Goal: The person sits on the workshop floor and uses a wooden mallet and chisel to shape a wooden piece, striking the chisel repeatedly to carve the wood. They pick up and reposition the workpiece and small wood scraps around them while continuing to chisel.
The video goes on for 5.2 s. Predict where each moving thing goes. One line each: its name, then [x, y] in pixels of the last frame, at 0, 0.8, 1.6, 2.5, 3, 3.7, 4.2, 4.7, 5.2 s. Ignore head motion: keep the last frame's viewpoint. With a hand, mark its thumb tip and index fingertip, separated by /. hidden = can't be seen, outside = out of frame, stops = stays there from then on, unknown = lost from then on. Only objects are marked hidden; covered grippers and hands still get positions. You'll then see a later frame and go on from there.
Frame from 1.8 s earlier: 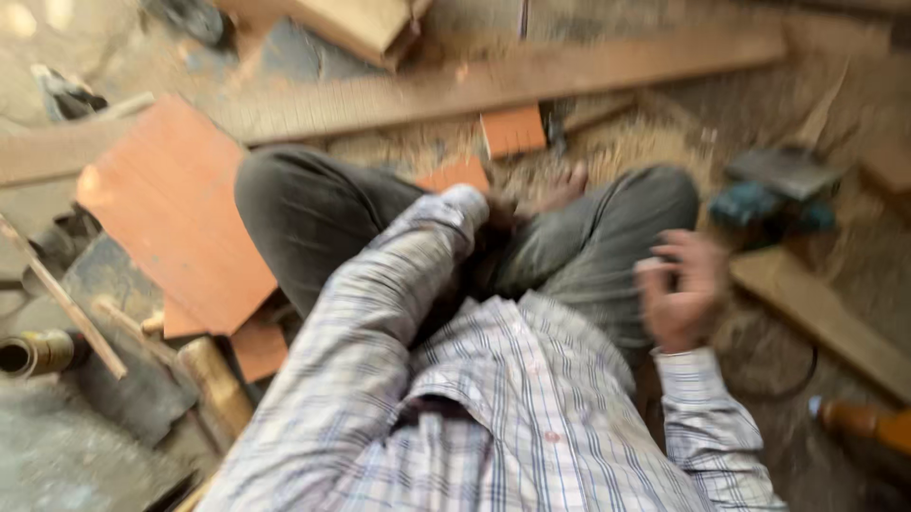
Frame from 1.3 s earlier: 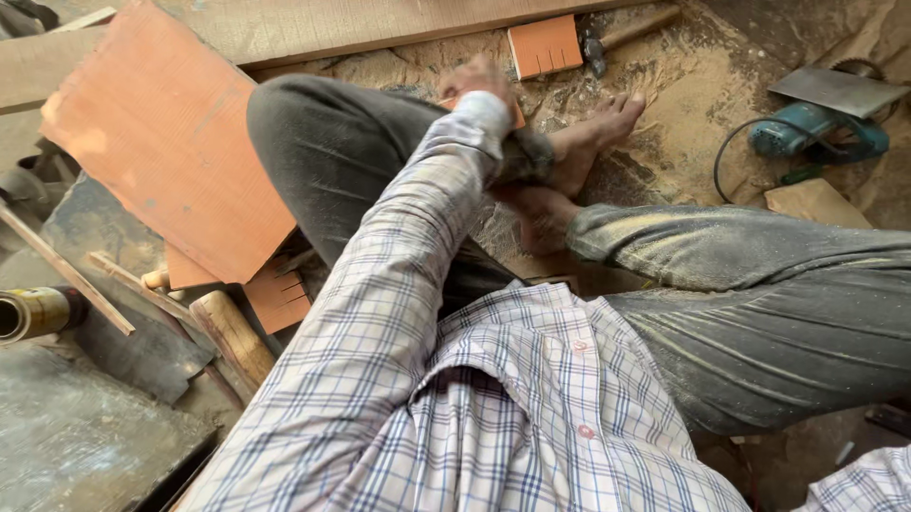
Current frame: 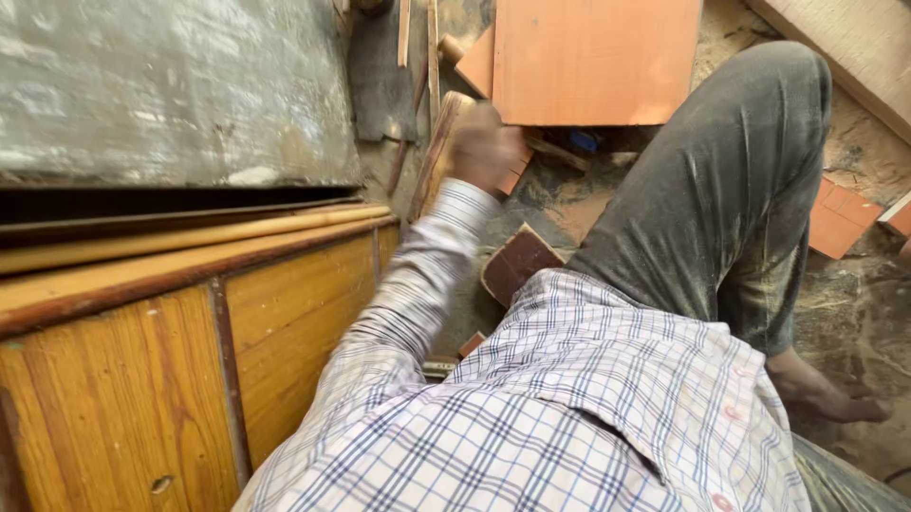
wooden mallet: [443, 154] [707, 102] outside outside outside outside outside outside outside
wooden-handled chisel: [433, 60] [433, 60] [432, 16] outside [885, 106] hidden hidden [880, 167] outside
left hand: [521, 141]/[505, 134] [714, 118]/[694, 52] [465, 36]/[432, 40] outside outside outside outside [906, 244]/[903, 204] outside
right hand: [805, 337]/[851, 318] [635, 274]/[668, 208] [783, 407]/[806, 407] [789, 386]/[800, 382] [769, 389]/[773, 382] [767, 393]/[768, 385] [812, 412]/[815, 402] outside outside

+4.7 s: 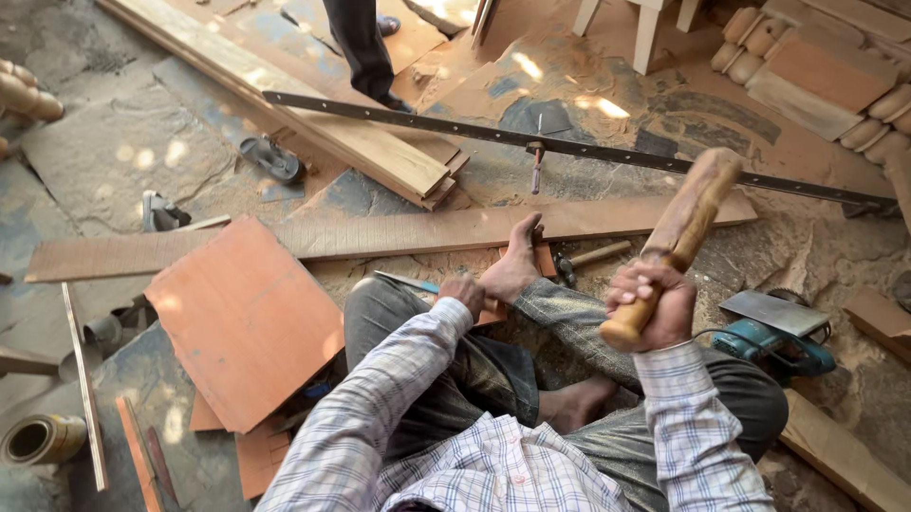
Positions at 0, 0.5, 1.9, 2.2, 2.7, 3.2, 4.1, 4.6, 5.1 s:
wooden mallet: [676, 242] [617, 231] [602, 362] [601, 362] [662, 297] [525, 307] [680, 347] [678, 337] [570, 342]
wooden-handled chisel: [434, 289] [438, 248] [468, 262] [471, 261] [492, 264] [490, 262] [486, 259] [486, 263] [468, 258]
left hand: [506, 295]/[485, 282] [461, 239]/[448, 241] [508, 263]/[486, 272] [512, 266]/[488, 273] [521, 285]/[503, 282] [532, 272]/[527, 231] [518, 282]/[504, 275] [516, 287]/[500, 281] [505, 270]/[499, 263]
right hand: [645, 270]/[649, 278] [603, 294]/[600, 291] [596, 451]/[598, 439] [596, 453]/[598, 441] [624, 394]/[622, 373] [559, 404]/[561, 393] [606, 409]/[610, 388] [575, 377]/[588, 388] [559, 421]/[563, 419]

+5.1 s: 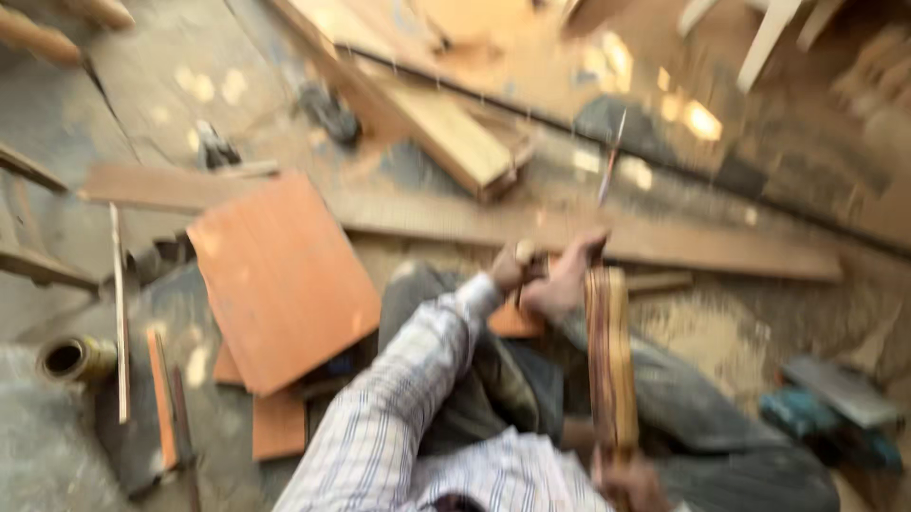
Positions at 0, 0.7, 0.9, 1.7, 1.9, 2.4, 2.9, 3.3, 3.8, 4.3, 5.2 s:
wooden mallet: [611, 373] [638, 385] [642, 387] [741, 410] [593, 333] [640, 377] [630, 376] [635, 375] [751, 441] [629, 371] [722, 367]
wooden-handled chisel: [522, 265] [538, 271] [540, 272] [543, 282] [545, 283] [529, 274] [528, 271] [530, 271] [540, 284] [528, 272] [544, 276]
left hand: [552, 278]/[547, 269] [555, 293]/[543, 285] [557, 293]/[542, 286] [553, 304]/[540, 297] [558, 300]/[551, 291] [546, 286]/[536, 270] [546, 292]/[529, 284] [549, 291]/[534, 284] [554, 304]/[547, 288] [543, 287]/[533, 279] [549, 290]/[542, 281]
right hand: [583, 452]/[587, 450] [609, 488]/[612, 485] [612, 490]/[614, 487] [637, 448]/[643, 440] [576, 464]/[581, 455] [607, 502]/[614, 498] [606, 500]/[611, 497] [604, 499]/[610, 495] [636, 449]/[644, 443] [598, 499]/[605, 489] [635, 482]/[638, 471]

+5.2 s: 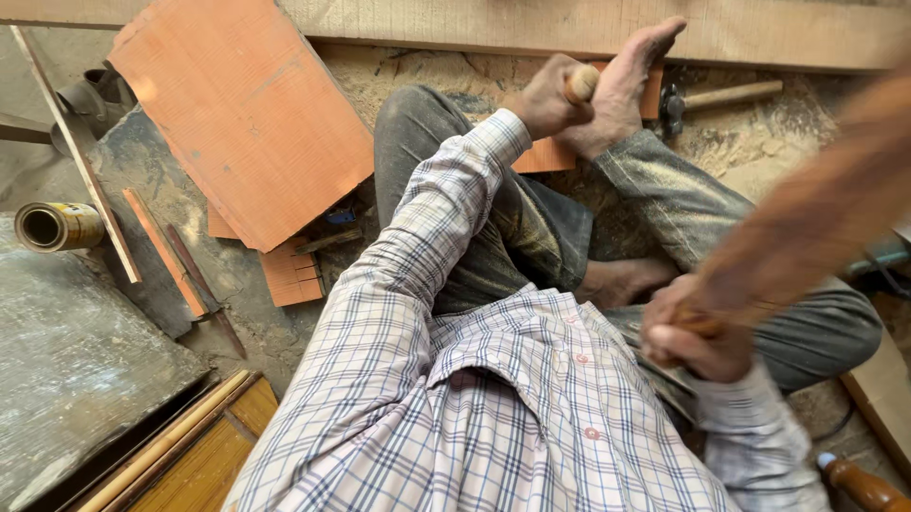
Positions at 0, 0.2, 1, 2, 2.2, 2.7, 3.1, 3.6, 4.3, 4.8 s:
wooden mallet: [804, 213] [850, 330] [686, 181] [837, 299] [882, 295] [675, 175] [718, 198] [723, 198] [892, 340] [661, 170]
wooden-handled chisel: [578, 87] [563, 88] [552, 78] [558, 91] [559, 96] [543, 67] [547, 55] [582, 84] [564, 82] [597, 92]
left hand: [583, 107]/[575, 95] [579, 119]/[565, 105] [576, 95]/[572, 84] [568, 115]/[551, 107] [572, 123]/[556, 116] [577, 102]/[565, 95] [578, 82]/[569, 77] [599, 106]/[584, 100] [590, 103]/[575, 99] [614, 109]/[608, 101]
right hand: [658, 332]/[663, 322] [772, 374]/[777, 362] [611, 325]/[620, 318] [703, 332]/[708, 340] [757, 349]/[768, 350] [620, 334]/[627, 322] [633, 340]/[641, 332] [629, 345]/[639, 332] [587, 61]/[694, 11] [614, 324]/[623, 302]

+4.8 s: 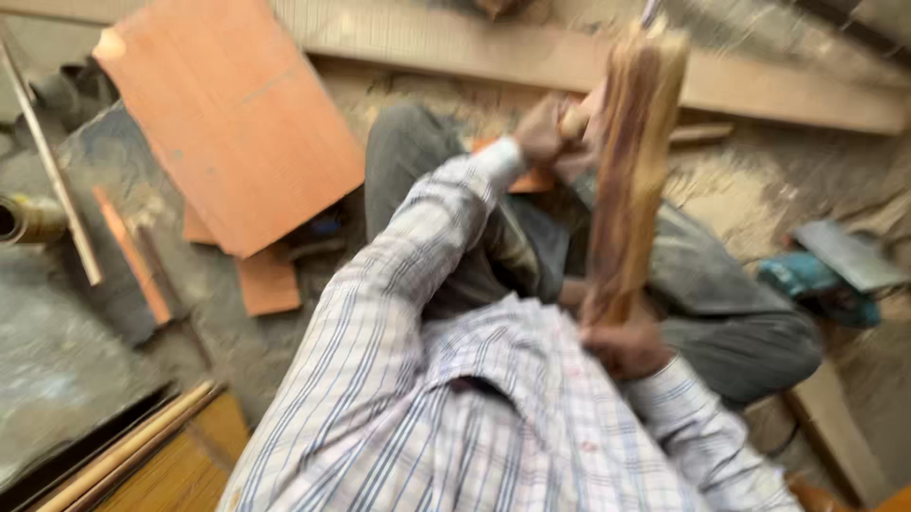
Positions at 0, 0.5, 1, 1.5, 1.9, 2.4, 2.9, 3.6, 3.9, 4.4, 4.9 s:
wooden mallet: [631, 192] [850, 283] [662, 204] [722, 196] [834, 344] [583, 207] [676, 208] [642, 211] [640, 180] [705, 183] [838, 343]
wooden-handled chisel: [572, 122] [571, 128] [530, 91] [540, 103] [535, 95] [537, 100] [539, 105] [553, 125] [534, 87] [528, 101] [552, 112]
left hand: [587, 138]/[582, 131] [589, 151]/[581, 127] [573, 97]/[566, 98] [570, 121]/[551, 118] [571, 117]/[555, 115] [581, 150]/[585, 104] [567, 126]/[552, 118] [571, 150]/[550, 139] [571, 116]/[553, 111] [557, 119]/[537, 117] [572, 133]/[560, 111]
right hand: [589, 334]/[597, 314] [688, 336]/[690, 310] [603, 348]/[610, 333] [611, 349]/[622, 335] [616, 215]/[678, 164] [581, 335]/[577, 302] [608, 341]/[613, 327] [568, 288]/[580, 271] [591, 340]/[598, 327] [607, 347]/[617, 332] [723, 368]/[719, 361]

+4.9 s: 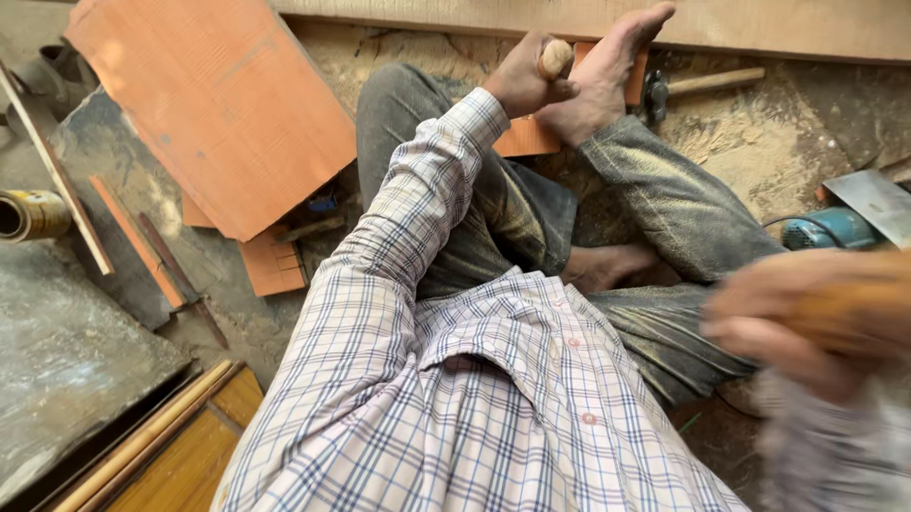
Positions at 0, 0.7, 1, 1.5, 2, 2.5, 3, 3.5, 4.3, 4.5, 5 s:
wooden mallet: [854, 313] [616, 151] [784, 168] [680, 160] [609, 155] [708, 156] [868, 341] [609, 153] [784, 209] [593, 143] [719, 142]
wooden-handled chisel: [554, 61] [528, 36] [541, 47] [571, 72] [562, 65] [553, 58] [540, 52] [561, 89] [551, 85] [548, 82] [539, 77]
left hand: [577, 84]/[563, 59] [565, 68]/[556, 55] [579, 67]/[559, 60] [598, 91]/[574, 68] [591, 88]/[583, 85] [580, 78]/[558, 70] [578, 71]/[560, 64] [589, 112]/[587, 80] [581, 113]/[550, 103] [584, 109]/[573, 87] [554, 86]/[552, 80]
right hand: [728, 339]/[724, 331] [594, 317]/[598, 301] [635, 323]/[636, 308] [735, 284]/[740, 244] [590, 316]/[596, 299] [619, 316]/[628, 305] [705, 312]/[723, 284] [597, 314]/[601, 280] [735, 249]/[751, 237] [606, 271]/[612, 256] [620, 290]/[626, 281]

